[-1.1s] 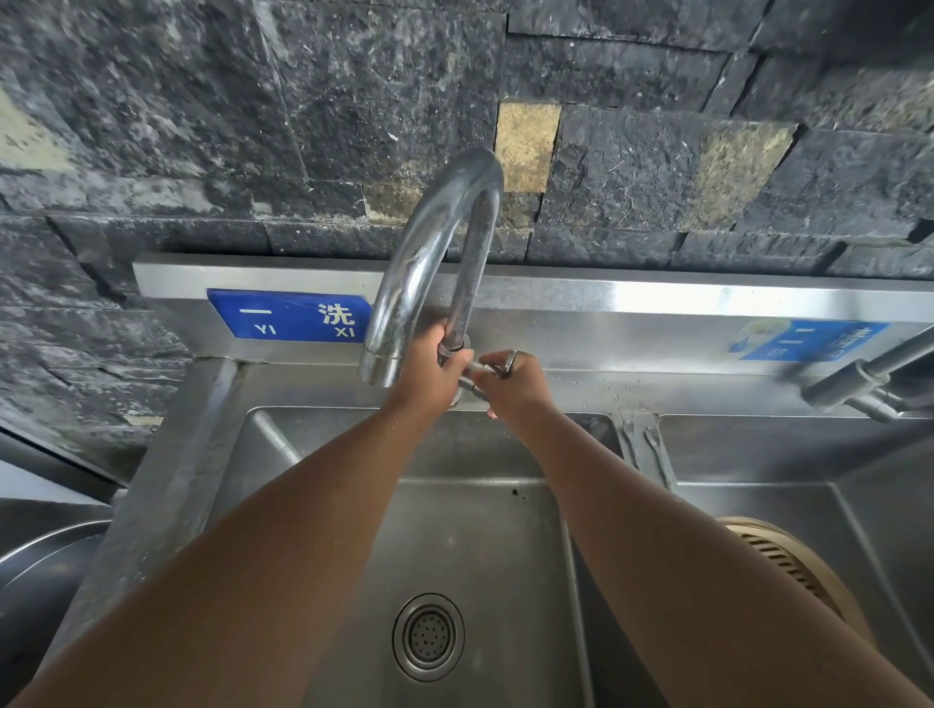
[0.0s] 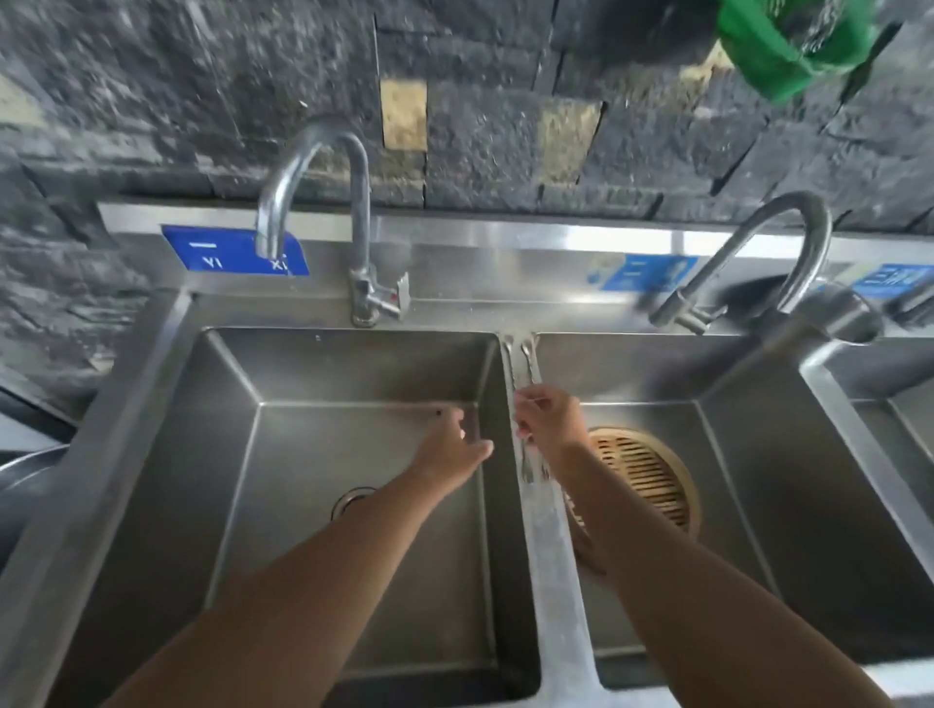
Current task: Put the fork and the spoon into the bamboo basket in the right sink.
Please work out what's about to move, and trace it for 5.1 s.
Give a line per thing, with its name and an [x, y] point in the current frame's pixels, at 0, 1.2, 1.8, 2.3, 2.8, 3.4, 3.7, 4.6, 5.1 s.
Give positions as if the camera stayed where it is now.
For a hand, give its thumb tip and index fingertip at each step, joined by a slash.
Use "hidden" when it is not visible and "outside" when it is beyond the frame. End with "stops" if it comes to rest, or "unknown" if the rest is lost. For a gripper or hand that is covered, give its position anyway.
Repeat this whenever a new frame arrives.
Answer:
long twisted metal spoon-fork: [536, 394] [529, 404] [546, 393] [621, 464] [636, 496] [640, 498] [640, 497] [646, 497] [668, 499]
left hand: [492, 443]/[461, 413] [560, 490]/[510, 458] [564, 487]/[516, 459] [561, 486]/[521, 464] [563, 486]/[527, 467] [566, 484]/[535, 469] [567, 483]/[536, 470] [561, 482]/[527, 467] [563, 484]/[519, 465]
right hand: [518, 406]/[515, 403] [534, 403]/[546, 416] [560, 395]/[560, 411] [626, 473]/[632, 487] [644, 502]/[645, 513] [642, 498]/[642, 509] [639, 498]/[641, 507] [639, 498]/[645, 501] [568, 408]/[581, 418]

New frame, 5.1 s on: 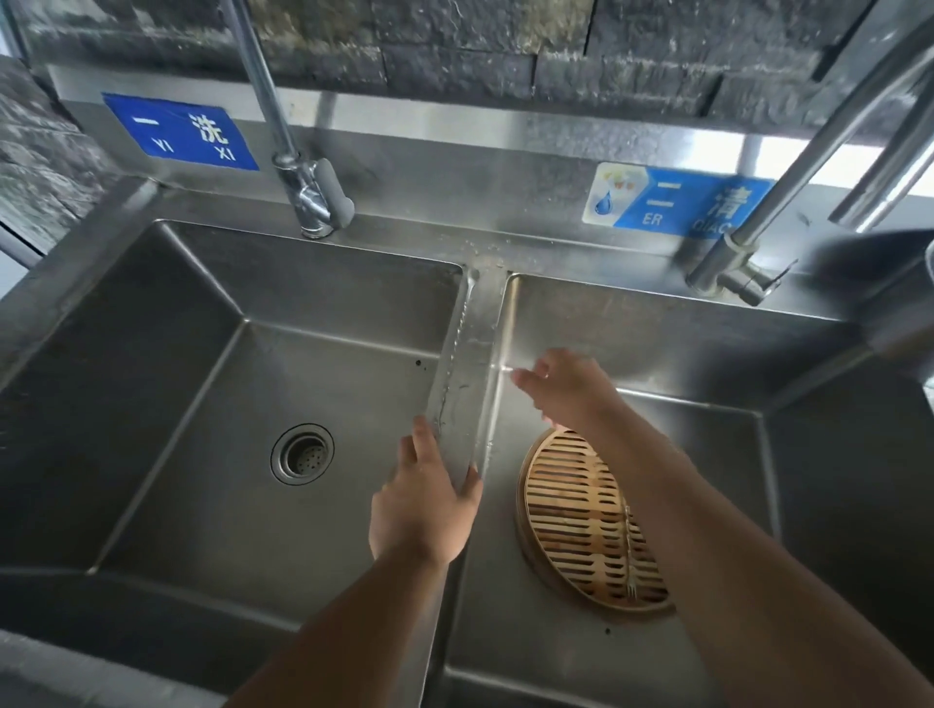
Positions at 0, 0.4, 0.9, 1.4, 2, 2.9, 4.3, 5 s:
long twisted metal spoon-fork: [454, 347] [455, 346] [455, 349] [507, 369] [584, 452] [579, 499] [585, 510] [583, 510]
left hand: [473, 463]/[427, 427] [474, 466]/[416, 416] [474, 471]/[420, 420] [475, 464]/[418, 416] [472, 465]/[425, 426] [474, 461]/[436, 440] stops
right hand: [515, 370]/[537, 388] [443, 341]/[474, 332] [472, 351]/[467, 344] [519, 372]/[517, 367] [593, 440]/[590, 448] [582, 488]/[584, 494] [594, 506]/[590, 503] [584, 501]/[585, 505]

